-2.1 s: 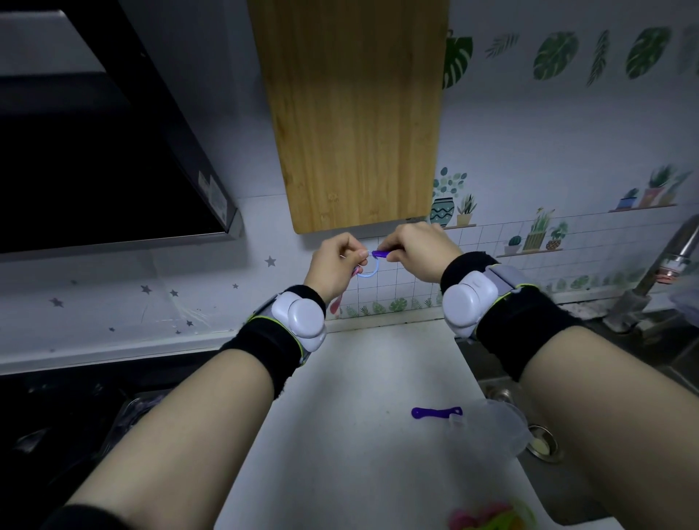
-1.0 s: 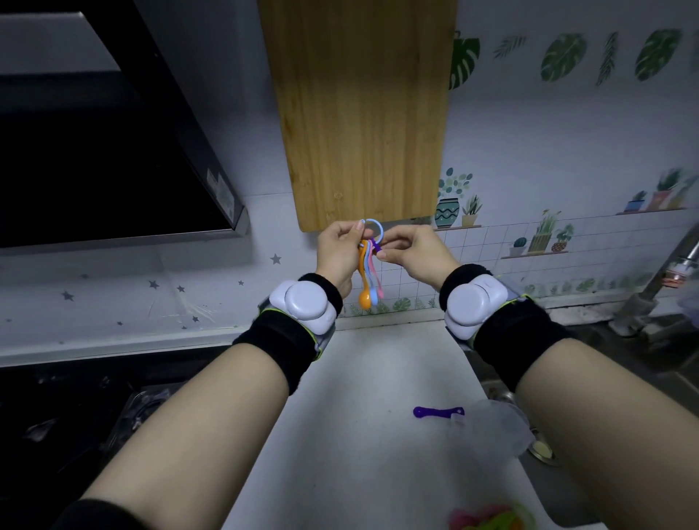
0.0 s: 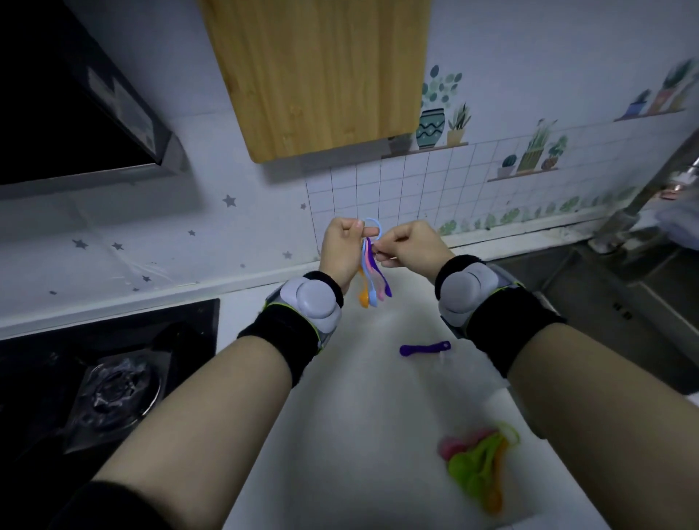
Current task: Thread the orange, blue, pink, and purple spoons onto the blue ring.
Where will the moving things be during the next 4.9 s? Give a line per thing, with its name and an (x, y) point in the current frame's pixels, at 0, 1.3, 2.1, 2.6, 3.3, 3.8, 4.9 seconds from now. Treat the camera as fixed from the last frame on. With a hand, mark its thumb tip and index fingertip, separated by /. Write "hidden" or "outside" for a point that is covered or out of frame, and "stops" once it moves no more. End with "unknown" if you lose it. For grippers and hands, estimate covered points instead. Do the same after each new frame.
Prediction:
colored measuring spoons on blue ring: (370, 271) (346, 335) (340, 342) (339, 317) (351, 245) (348, 220) (343, 212)
purple measuring spoon: (378, 270) (355, 337) (350, 345) (349, 318) (360, 244) (356, 215) (349, 202)
purple measuring spoon: (425, 349) (381, 339) (383, 341) (370, 304) (395, 211) (393, 167) (391, 169)
left hand: (356, 221)/(364, 228) (345, 296)/(348, 300) (340, 306)/(344, 310) (337, 276)/(342, 283) (345, 191)/(354, 200) (355, 164)/(360, 172) (361, 149)/(365, 160)
right hand: (377, 246)/(377, 254) (381, 354)/(385, 366) (389, 349)/(394, 347) (366, 317)/(373, 295) (382, 195)/(372, 192) (393, 170)/(378, 162) (398, 166)/(383, 168)

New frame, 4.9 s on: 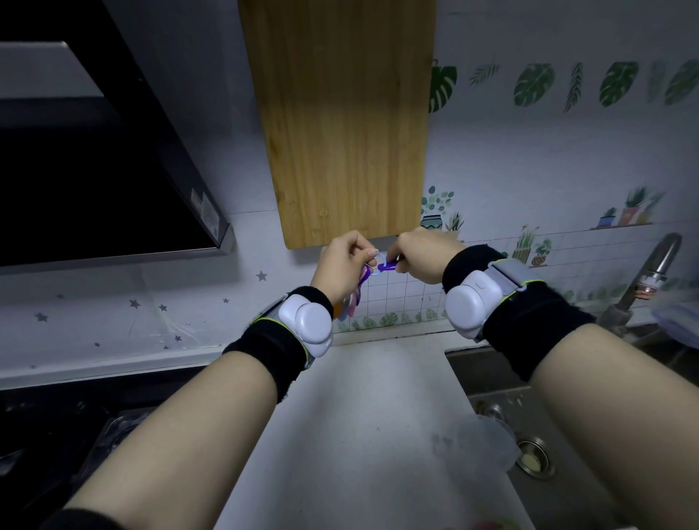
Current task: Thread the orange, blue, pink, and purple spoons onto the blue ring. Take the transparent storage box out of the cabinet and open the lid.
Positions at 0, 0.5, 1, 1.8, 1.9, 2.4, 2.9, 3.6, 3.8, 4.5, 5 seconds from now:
colored measuring spoons on blue ring: (353, 294) (370, 298) (378, 330) (396, 488) (401, 509) outside outside outside outside outside hidden
purple measuring spoon: (359, 286) (378, 297) hidden hidden hidden hidden hidden hidden hidden hidden hidden
purple measuring spoon: (390, 266) (382, 277) (391, 330) (411, 490) (416, 514) outside outside outside outside hidden hidden
left hand: (370, 248)/(373, 257) (365, 247)/(370, 254) (377, 279)/(381, 287) (404, 427)/(406, 437) (409, 446)/(410, 456) (421, 500)/(420, 509) (422, 509)/(420, 514) (409, 464)/(416, 464) (402, 435)/(411, 438) (416, 257)/(418, 267) outside
right hand: (398, 261)/(387, 262) (384, 284)/(382, 279) (395, 291)/(397, 301) (417, 437)/(413, 457) (422, 458)/(418, 479) (432, 510)/outside (439, 523)/(436, 527) (431, 472)/(423, 474) (421, 433)/(414, 440) (444, 260)/(436, 276) outside/(521, 23)

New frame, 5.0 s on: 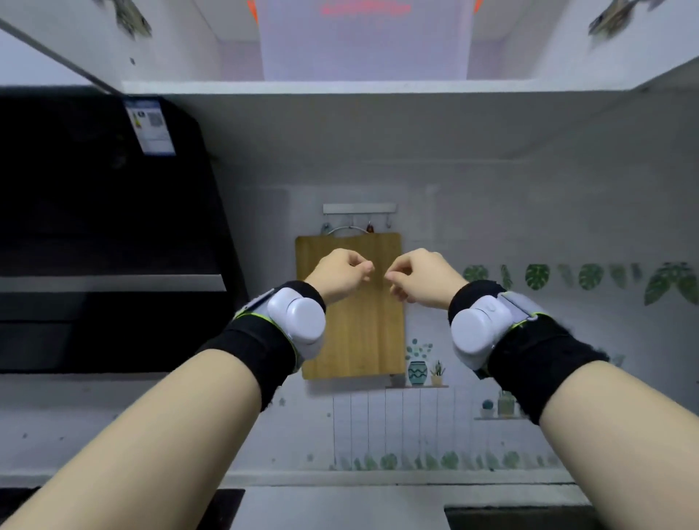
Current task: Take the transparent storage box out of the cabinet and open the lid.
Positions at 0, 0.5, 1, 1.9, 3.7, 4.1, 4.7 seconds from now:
transparent storage box with orange latches: (366, 38) (366, 38) (366, 38) (358, 34) hidden hidden (380, 274)
transparent lid with orange handle: (366, 9) (366, 9) (366, 9) outside hidden hidden (397, 118)
left hand: (370, 262)/(374, 274) (375, 97)/(381, 122) (318, 22)/(315, 27) (307, 35)/(274, 42) unknown
right hand: (389, 273)/(384, 285) (405, 112)/(396, 130) (390, 38)/(392, 23) (401, 9)/(460, 6) unknown

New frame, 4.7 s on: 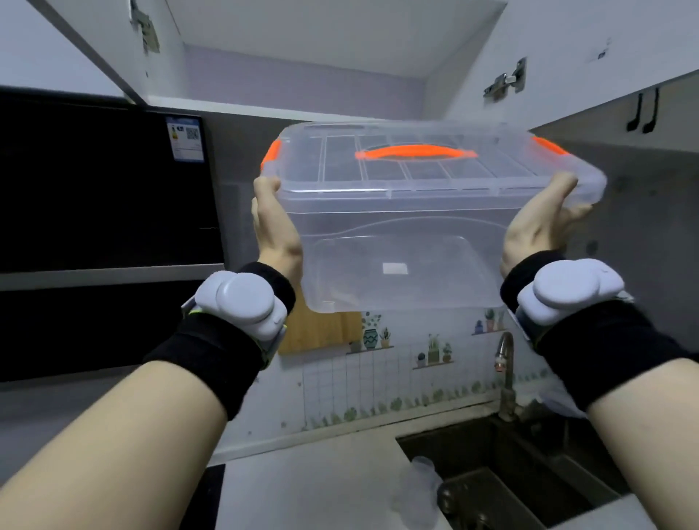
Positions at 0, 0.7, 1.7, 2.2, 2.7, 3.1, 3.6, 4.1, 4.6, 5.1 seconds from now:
transparent storage box with orange latches: (406, 243) (355, 365) (315, 448) (315, 487) (317, 505) (315, 501) (314, 508) (324, 506) (322, 506) (319, 518)
transparent lid with orange handle: (421, 158) (354, 301) (314, 389) (309, 423) (311, 440) stops
left hand: (271, 177)/(301, 187) (247, 324)/(256, 329) (238, 430)/(236, 426) (235, 472)/(228, 474) (237, 492)/(229, 497) (239, 435)/(227, 461) (226, 438)/(222, 457) (259, 443)/(246, 431) stops
right hand: (564, 181)/(578, 201) (460, 305)/(477, 329) (378, 397)/(387, 391) (381, 436)/(388, 432) (389, 440)/(391, 451) (378, 420)/(387, 419) (362, 422)/(369, 412) (384, 414)/(392, 419) (372, 413)/(373, 402) (303, 441)/(298, 434)

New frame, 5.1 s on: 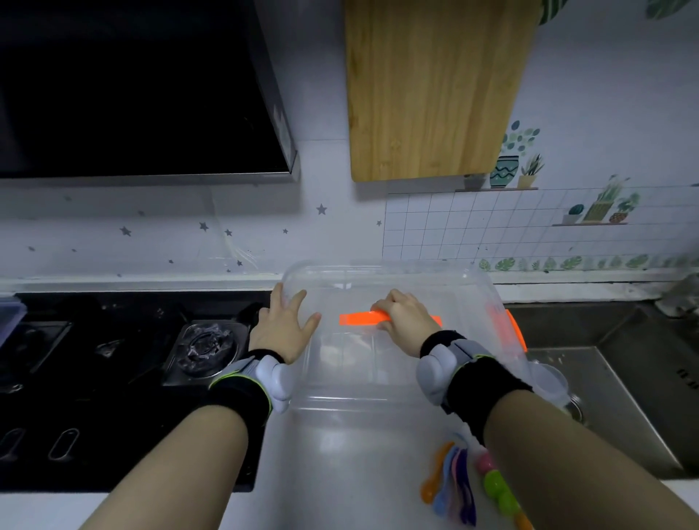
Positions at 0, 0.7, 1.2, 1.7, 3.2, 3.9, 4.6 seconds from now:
transparent lid with orange handle: (390, 328) (388, 313) (407, 245) (428, 167) (395, 243) stops
left hand: (318, 313)/(304, 291) (346, 243)/(331, 211) (358, 151)/(354, 137) (395, 82)/(399, 54) (357, 223)/(376, 197) (375, 226)/(371, 203) (461, 277)/(460, 269)
right hand: (378, 320)/(371, 306) (380, 303)/(367, 284) (397, 245)/(388, 225) (445, 184)/(429, 172) (385, 251)/(386, 248) (394, 245)/(396, 239) (483, 269)/(479, 270)

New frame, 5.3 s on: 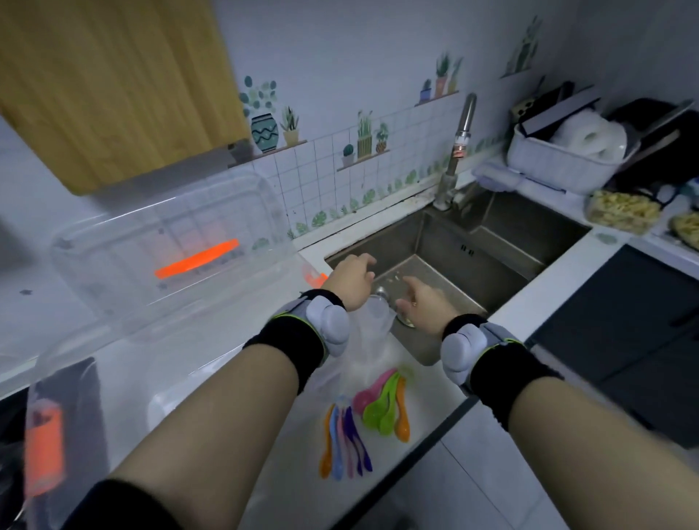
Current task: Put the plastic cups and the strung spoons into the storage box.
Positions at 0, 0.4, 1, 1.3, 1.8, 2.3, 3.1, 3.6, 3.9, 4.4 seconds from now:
stacked clear plastic measuring cups: (368, 326) (368, 326) (370, 315) (380, 264) (339, 188) (247, 241) (276, 316) (282, 314) (287, 318) (287, 318)
left hand: (368, 273)/(371, 262) (364, 283)/(367, 287) (362, 279)/(364, 286) (363, 233)/(376, 235) (310, 179)/(323, 139) (251, 265)/(239, 194) (286, 340)/(266, 289) (284, 333)/(265, 287) (285, 335)/(262, 286) (277, 308)/(269, 286)
right hand: (397, 300)/(400, 280) (375, 346)/(381, 297) (370, 335)/(378, 293) (382, 284)/(392, 244) (335, 208)/(354, 160) (248, 255)/(255, 206) (306, 276)/(278, 249) (310, 275)/(280, 248) (310, 275)/(280, 248) (312, 269)/(292, 247)

